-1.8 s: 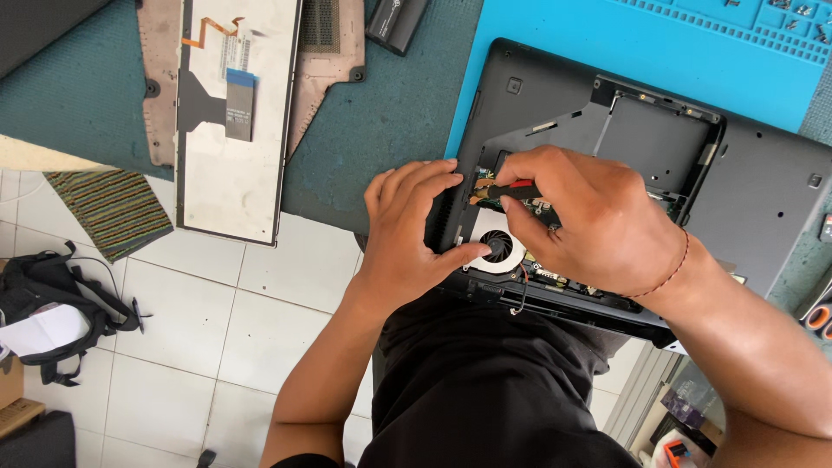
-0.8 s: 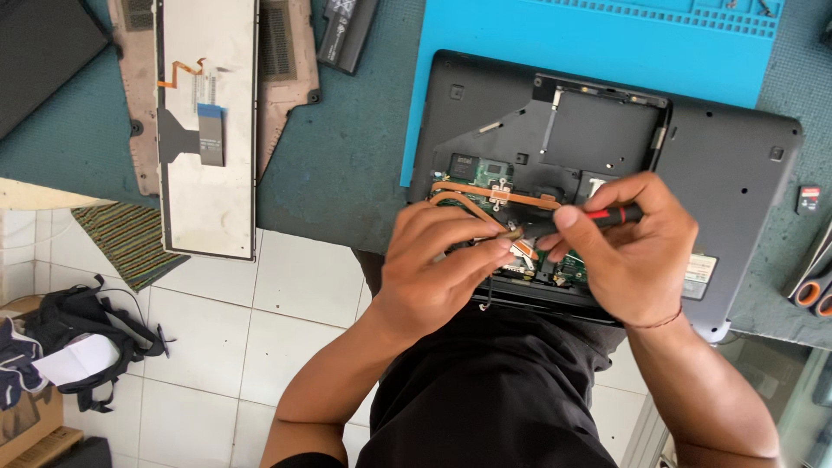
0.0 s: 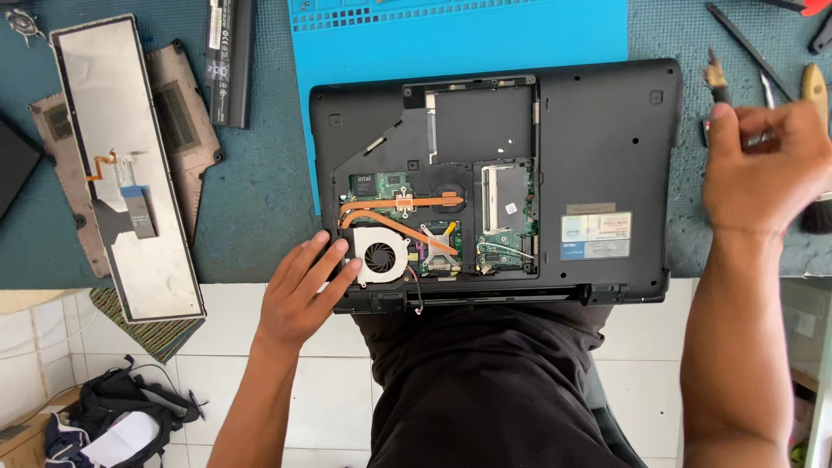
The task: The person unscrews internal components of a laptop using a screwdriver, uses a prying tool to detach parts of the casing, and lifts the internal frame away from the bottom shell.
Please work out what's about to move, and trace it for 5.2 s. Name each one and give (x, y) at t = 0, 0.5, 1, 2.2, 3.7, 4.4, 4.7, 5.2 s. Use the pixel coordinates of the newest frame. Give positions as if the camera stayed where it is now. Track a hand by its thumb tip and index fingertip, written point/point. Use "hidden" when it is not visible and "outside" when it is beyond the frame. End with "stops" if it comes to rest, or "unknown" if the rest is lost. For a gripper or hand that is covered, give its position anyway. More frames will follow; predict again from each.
red and black screwdriver: (722, 99) (716, 81) stops
black ASUS laptop: (494, 189) (494, 189) (488, 199) (532, 87) (469, 147) (476, 151) (482, 154) (479, 164)
left hand: (343, 262)/(359, 262) (341, 257)/(355, 262) (331, 268)/(337, 271) (238, 19)/(245, 1) (296, 62)/(288, 104) (302, 112)/(267, 97) (484, 301)/(475, 220) (487, 289)/(477, 212)
right hand: (723, 102)/(744, 126) (675, 273)/(676, 249) (662, 276)/(644, 277) outside (637, 9)/(665, 47) (639, 69)/(662, 79) (627, 140)/(663, 144) (648, 155)/(663, 164)

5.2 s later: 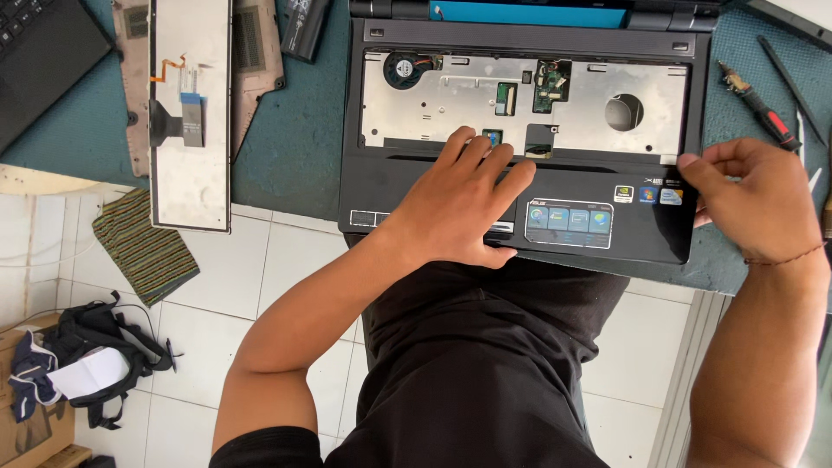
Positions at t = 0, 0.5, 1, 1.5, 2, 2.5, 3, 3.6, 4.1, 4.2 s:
left hand: (511, 253)/(521, 171) (429, 243)/(452, 184) (390, 243)/(350, 178) (388, 237)/(341, 197) (356, 69)/(347, 87) (361, 68)/(338, 100) (362, 28)/(334, 56) (353, 41)/(337, 75) (347, 89)/(336, 124) (347, 97)/(336, 132)
right hand: (684, 159)/(696, 171) (698, 158)/(707, 141) (691, 164)/(699, 149) (682, 155)/(701, 150) (677, 152)/(701, 154) stops

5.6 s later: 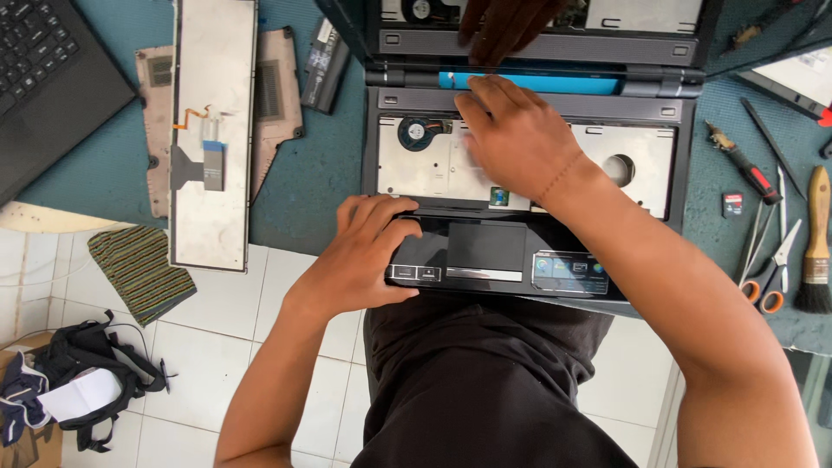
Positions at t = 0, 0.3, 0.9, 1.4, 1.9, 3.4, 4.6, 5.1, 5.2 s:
black ASUS laptop: (523, 192) (521, 186) (515, 187) (510, 184) (508, 185) (512, 180) (523, 179) (530, 181) (530, 179)
black palm rest frame with silver plate: (523, 202) (521, 196) (514, 198) (509, 195) (507, 195) (511, 189) (521, 189) (527, 190) (528, 188)
left hand: (417, 294)/(417, 236) (405, 290)/(397, 247) (414, 289)/(384, 238) (409, 289)/(362, 234) (408, 291)/(361, 239) (391, 279)/(342, 229) (390, 278)/(342, 229) (392, 278)/(342, 223) (390, 277)/(336, 226)
right hand: (471, 139)/(464, 98) (471, 107)/(452, 88) (353, 161)/(364, 156) (357, 153)/(375, 155) (350, 169)/(369, 169) (324, 191)/(336, 177) (341, 137)/(356, 130) (338, 167)/(361, 148) (345, 154)/(375, 131)

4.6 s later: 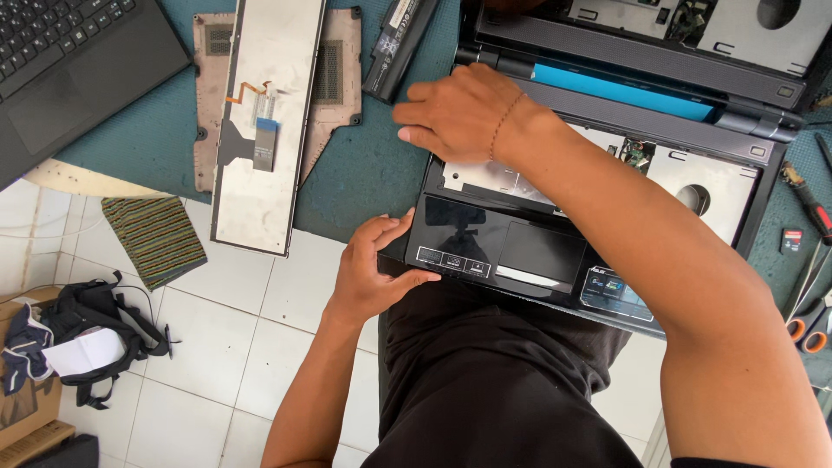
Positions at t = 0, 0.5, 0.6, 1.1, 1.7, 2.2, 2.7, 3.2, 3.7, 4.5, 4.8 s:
black ASUS laptop: (591, 195) (596, 198) (595, 195) (598, 198) (602, 202) (613, 208) (607, 204) (584, 195) (597, 204) stops
black palm rest frame with silver plate: (588, 205) (592, 207) (591, 204) (595, 208) (601, 209) (612, 216) (605, 213) (582, 205) (595, 211) stops
left hand: (437, 281)/(394, 225) (440, 281)/(396, 220) (437, 279)/(389, 222) (441, 285)/(420, 247) (444, 288)/(417, 242) (445, 290)/(420, 241) (418, 251)/(415, 207) (463, 123)/(441, 125) (467, 77)/(454, 67) (488, 80)/(451, 74) (485, 81)/(453, 77)
right hand: (404, 130)/(416, 124) (396, 161)/(419, 143) (404, 149)/(434, 126) (486, 185)/(492, 143) (739, 289)/(771, 268) (788, 293)/(796, 262) (761, 282)/(775, 263) (743, 283)/(754, 270) (746, 285)/(751, 277) (759, 284)/(748, 280) (753, 285)/(743, 284)

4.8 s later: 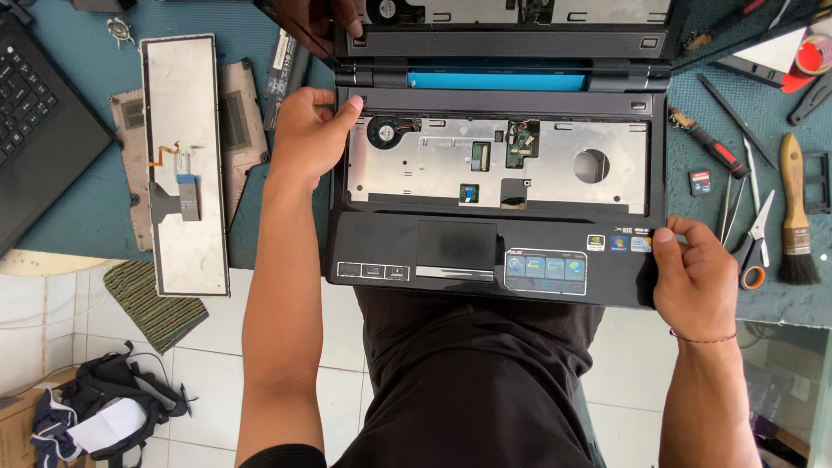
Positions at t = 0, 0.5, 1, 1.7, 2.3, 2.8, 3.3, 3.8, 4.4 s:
left hand: (356, 99)/(337, 101) (343, 114)/(334, 105) (342, 116)/(336, 103) (344, 124)/(334, 101) (340, 128)/(331, 105) (340, 130)/(332, 105) (337, 131)/(330, 109) (334, 127)/(329, 108) (329, 132)/(328, 110)
right hand: (665, 233)/(660, 234) (663, 229)/(668, 229) (665, 231)/(667, 228) (660, 234)/(668, 229) (645, 235)/(668, 235) (655, 229)/(667, 233) (657, 231)/(666, 235) (646, 235)/(666, 240) (646, 233)/(670, 240)

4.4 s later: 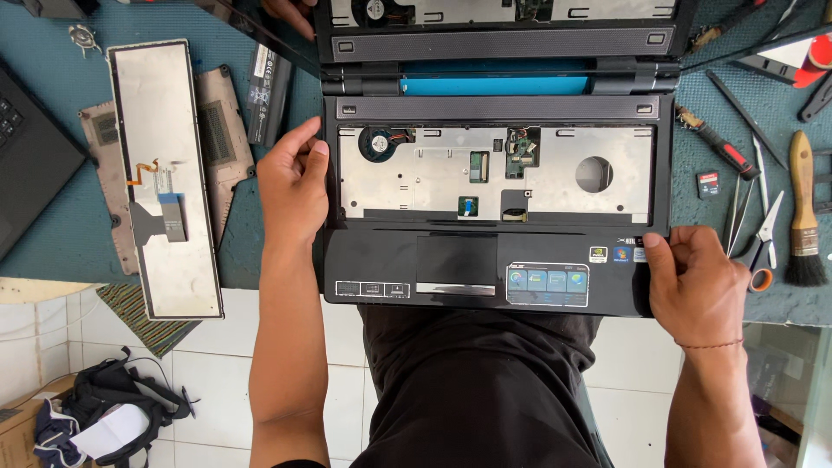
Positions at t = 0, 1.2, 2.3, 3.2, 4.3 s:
black ASUS laptop: (497, 195) (503, 196) (490, 210) (499, 201) (495, 200)
left hand: (319, 145)/(317, 121) (293, 175)/(302, 148) (335, 278)/(334, 245) (347, 224)/(323, 185) (327, 219)/(313, 188)
right hand: (654, 239)/(678, 245) (691, 220)/(697, 209) (656, 231)/(687, 275) (659, 146)/(680, 148) (662, 162)/(679, 171)

